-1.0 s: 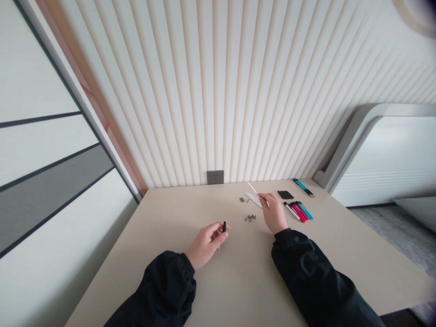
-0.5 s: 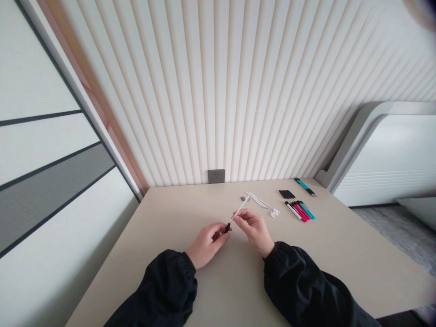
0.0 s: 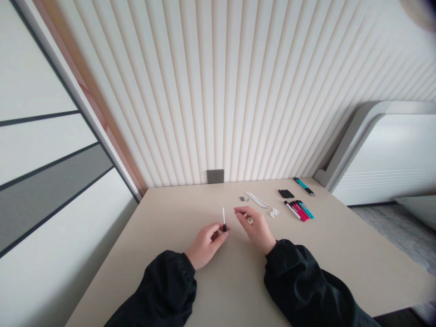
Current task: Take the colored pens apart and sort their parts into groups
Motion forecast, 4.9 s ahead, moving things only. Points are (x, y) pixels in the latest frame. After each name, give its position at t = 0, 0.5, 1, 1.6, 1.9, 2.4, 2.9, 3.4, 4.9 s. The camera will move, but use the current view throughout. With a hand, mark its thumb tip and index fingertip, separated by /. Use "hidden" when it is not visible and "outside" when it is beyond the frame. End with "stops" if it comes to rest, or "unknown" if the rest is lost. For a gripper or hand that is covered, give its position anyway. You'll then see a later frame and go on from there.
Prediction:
white ink refill: (223, 217) (219, 211) (214, 213) (208, 209) (207, 209) (214, 214) (209, 217) (210, 218) (214, 227)
small metal pen tip: hidden hidden (244, 213) (229, 226) (226, 229) (227, 228) (229, 227) (232, 222) (235, 223)
left hand: (228, 233)/(230, 232) (225, 230)/(224, 219) (220, 223)/(218, 221) (215, 218)/(213, 212) (215, 218)/(211, 207) (220, 223)/(220, 221) (219, 222)/(218, 219) (215, 219)/(220, 226) (224, 229)/(224, 224)
right hand: (240, 214)/(235, 211) (247, 216)/(245, 214) (245, 214)/(242, 215) (230, 227)/(228, 223) (228, 232)/(225, 227) (231, 229)/(225, 228) (230, 230)/(226, 228) (232, 226)/(229, 225) (234, 226)/(231, 224)

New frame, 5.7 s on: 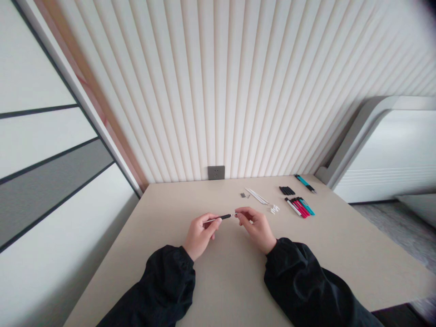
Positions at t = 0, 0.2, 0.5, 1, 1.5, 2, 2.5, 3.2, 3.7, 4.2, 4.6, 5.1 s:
black pen grip section: (225, 216) (227, 217) (227, 218) (228, 219) (228, 219) (228, 219) (228, 220) (228, 220) (224, 224) (222, 232) (211, 220) (209, 223)
white ink refill: (213, 220) (213, 221) (213, 221) (215, 221) (215, 221) (215, 222) (215, 222) (213, 222) (212, 212) (215, 213) (207, 209) (212, 213)
small metal pen tip: (235, 214) (235, 216) (234, 218) (235, 218) (234, 219) (235, 219) (234, 219) (235, 221) (229, 229) (225, 239) hidden hidden
white pen barrel with black clip: (294, 207) (294, 207) (294, 207) (294, 207) (294, 207) (294, 207) (294, 207) (294, 207) (294, 207) (294, 207) (295, 206) (231, 219)
left hand: (221, 220)/(221, 222) (221, 222)/(222, 221) (222, 222)/(222, 221) (223, 222)/(223, 221) (223, 223)/(224, 221) (223, 222)/(224, 221) (223, 222)/(223, 221) (223, 223)/(220, 216) (221, 219)/(206, 198) (222, 221)/(210, 199) (211, 216)/(213, 207) (218, 219)/(220, 217)
right hand: (239, 215)/(235, 213) (238, 217)/(234, 215) (236, 219)/(232, 216) (236, 217)/(235, 226) (235, 220)/(232, 220) (236, 220)/(233, 218) (234, 221)/(233, 221) (236, 219)/(236, 231) (227, 233)/(226, 234) (293, 205)/(291, 204) (291, 202)/(290, 200) (236, 222)/(229, 217)

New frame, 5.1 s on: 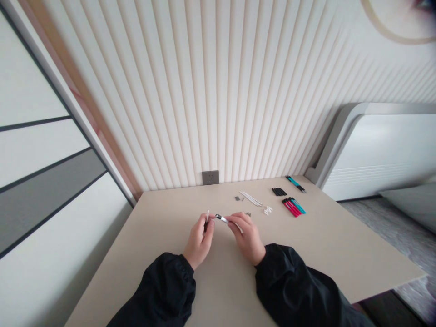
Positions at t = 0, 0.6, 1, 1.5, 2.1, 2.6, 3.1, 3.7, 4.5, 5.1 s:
white ink refill: (207, 217) (207, 220) (208, 223) (208, 225) (201, 218) (201, 218) (200, 219) (206, 221) (213, 221) (215, 223)
white pen barrel with black clip: (223, 219) (221, 223) (217, 223) (216, 225) (213, 216) (211, 212) (215, 214) (223, 217) (228, 221) (226, 225)
small white pen plunger: hidden hidden hidden (265, 210) (238, 215) (226, 210) (228, 212) hidden hidden hidden
right hand: (231, 225)/(224, 220) (237, 218)/(233, 221) (266, 211)/(267, 214) (266, 213)/(265, 214) (244, 213)/(240, 211) (232, 210)/(230, 210) (232, 212)/(230, 212) (224, 224)/(224, 220) (230, 219)/(222, 219) (223, 230)/(220, 227)

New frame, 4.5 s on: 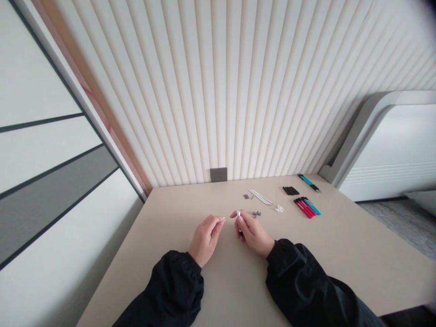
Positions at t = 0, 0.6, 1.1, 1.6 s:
white pen barrel with black clip: (240, 223) (237, 227) (237, 226) (236, 231)
left hand: (223, 224)/(225, 226) (222, 225)/(225, 223) (223, 226)/(225, 226) (226, 233)/(226, 235)
right hand: (239, 218)/(231, 217) (232, 228)/(228, 226) (232, 228)/(228, 225) (232, 232)/(227, 229)

